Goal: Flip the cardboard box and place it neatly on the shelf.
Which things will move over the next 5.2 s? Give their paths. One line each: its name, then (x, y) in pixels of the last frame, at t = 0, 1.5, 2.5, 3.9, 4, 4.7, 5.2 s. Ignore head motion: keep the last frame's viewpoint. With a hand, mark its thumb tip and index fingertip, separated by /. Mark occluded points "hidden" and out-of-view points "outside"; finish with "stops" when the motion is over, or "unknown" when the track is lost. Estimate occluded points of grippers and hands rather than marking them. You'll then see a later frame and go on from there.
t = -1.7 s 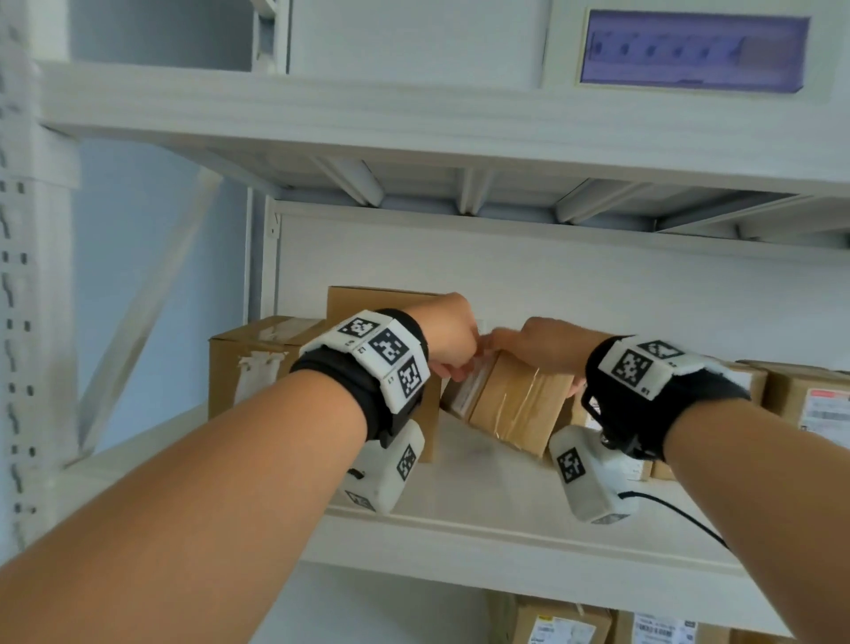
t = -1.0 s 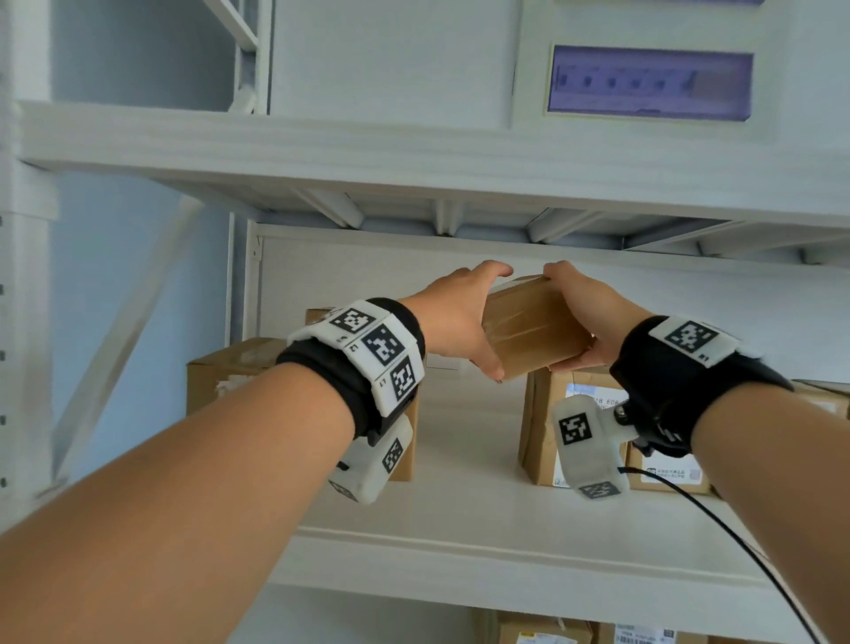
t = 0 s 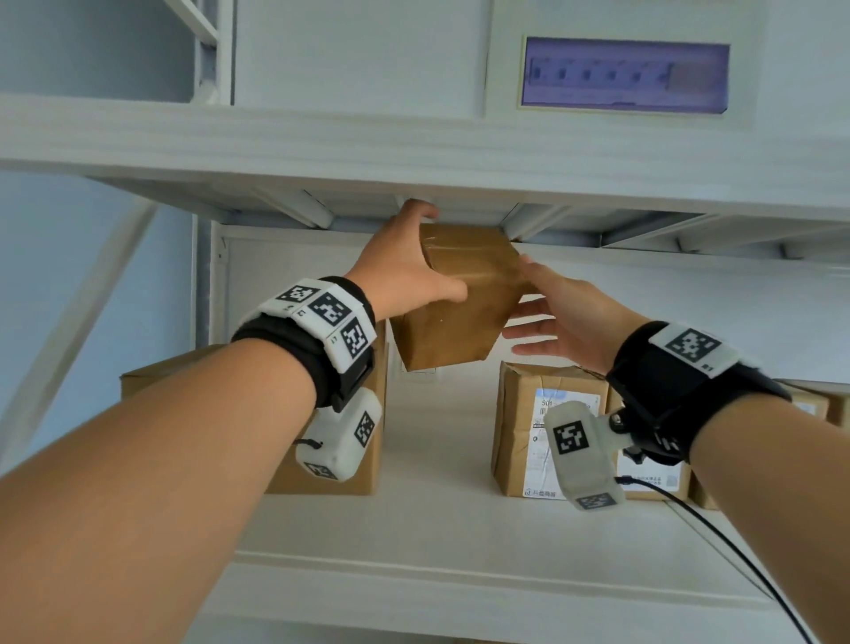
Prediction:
small cardboard box with barcode label: (458, 295) (468, 329) (439, 439) stops
small cardboard box with blue-marked label: hidden hidden hidden (329, 390) (329, 390) (337, 409) (344, 420)
large cardboard box with red handwriting: (339, 445) (339, 445) (315, 401) (179, 320) (182, 320) (187, 322) (197, 323)
left hand: (469, 286)/(441, 210) (449, 330)/(454, 255) (345, 283)/(307, 289) (229, 256)/(209, 283) (217, 261)/(199, 288) (210, 257)/(191, 277) (212, 258)/(188, 287)
right hand: (516, 260)/(505, 292) (480, 310)/(479, 257) (390, 321)/(392, 330) (319, 315)/(310, 315) (316, 331)/(318, 325) (332, 388)/(332, 351) (357, 357)/(367, 318)

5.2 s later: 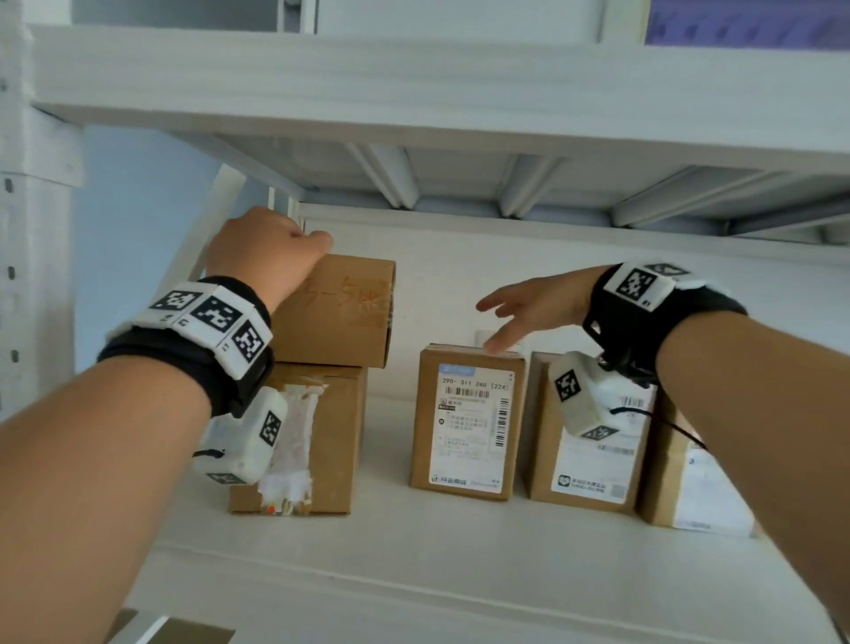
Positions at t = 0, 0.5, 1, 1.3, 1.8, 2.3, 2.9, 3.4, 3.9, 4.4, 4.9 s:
small cardboard box with barcode label: (591, 445) (596, 441) (289, 479) stops
large cardboard box with red handwriting: (332, 312) (334, 311) (328, 308) (308, 302) (246, 259) (245, 251) (213, 236) (193, 220) (186, 212) (195, 221) (210, 219)
cardboard box with torn white label: (303, 441) (303, 441) (303, 441) (303, 441) (303, 441) (303, 441) (295, 422) (279, 414) (236, 381) (224, 377) (220, 385)
left hand: (324, 236)/(298, 269) (326, 237)/(309, 271) (313, 220)/(262, 228) (272, 222)/(290, 278) (270, 296)/(243, 194) (253, 322)/(237, 164) (232, 298)/(204, 185) (232, 286)/(185, 178) (226, 269)/(175, 165) (241, 277)/(177, 191) (260, 280)/(191, 213)
right hand: (482, 355)/(476, 310) (582, 418)/(545, 354) (409, 284)/(414, 241) (324, 278)/(379, 261) (306, 288)/(333, 265) (310, 291)/(329, 267) (225, 373)/(328, 331) (242, 383)/(325, 340) (249, 272)/(299, 274) (230, 268)/(323, 272) (281, 324)/(333, 289)

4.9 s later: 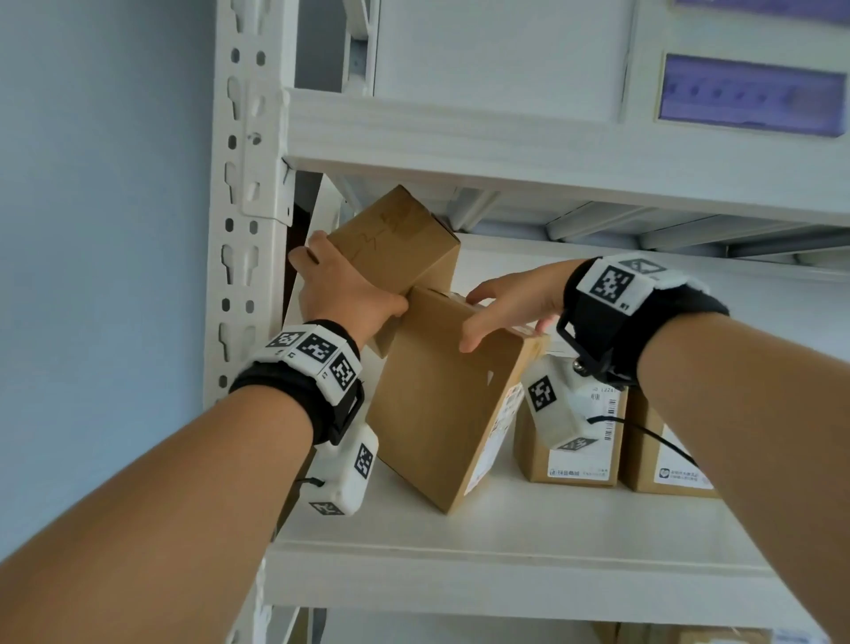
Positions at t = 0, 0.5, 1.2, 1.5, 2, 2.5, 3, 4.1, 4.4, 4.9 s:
large cardboard box with red handwriting: (392, 252) (395, 249) (398, 265) (397, 275) (400, 277) (405, 320) (409, 386) (448, 352) (524, 335) (579, 337)
cardboard box with torn white label: (452, 398) (467, 392) (469, 397) (480, 398) (484, 397) (505, 475) stops
left hand: (404, 303)/(330, 242) (411, 293)/(336, 242) (406, 306)/(340, 245) (404, 311)/(342, 250) (403, 309)/(344, 244) (429, 274)/(346, 241) (357, 281)/(372, 290) (400, 230)/(382, 252) (494, 266)/(504, 319) (516, 296)/(491, 301)
right hand: (463, 343)/(472, 310) (433, 315)/(477, 322) (463, 357)/(464, 320) (484, 354)/(476, 318) (479, 351)/(474, 312) (403, 340)/(416, 315) (391, 299)/(438, 267) (483, 244)/(496, 240) (619, 229)/(599, 246) (711, 270)/(661, 299)

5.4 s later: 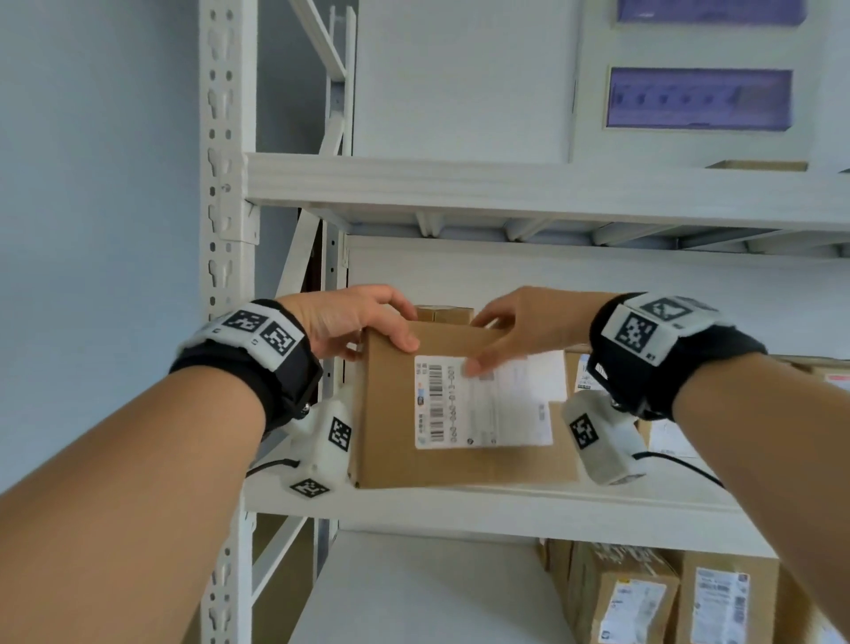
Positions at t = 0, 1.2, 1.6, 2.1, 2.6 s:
large cardboard box with red handwriting: (465, 405) (334, 364) (338, 375) (346, 371) (357, 371)
cardboard box with torn white label: (445, 316) (445, 316) (445, 316) (402, 348) (402, 348)
left hand: (417, 356)/(423, 328) (335, 319)/(375, 273) (330, 336)/(369, 297) (364, 347)/(377, 300) (376, 339)/(385, 300)
right hand: (457, 368)/(461, 329) (421, 259)/(419, 262) (431, 324)/(413, 285) (413, 324)/(408, 311) (414, 319)/(407, 307)

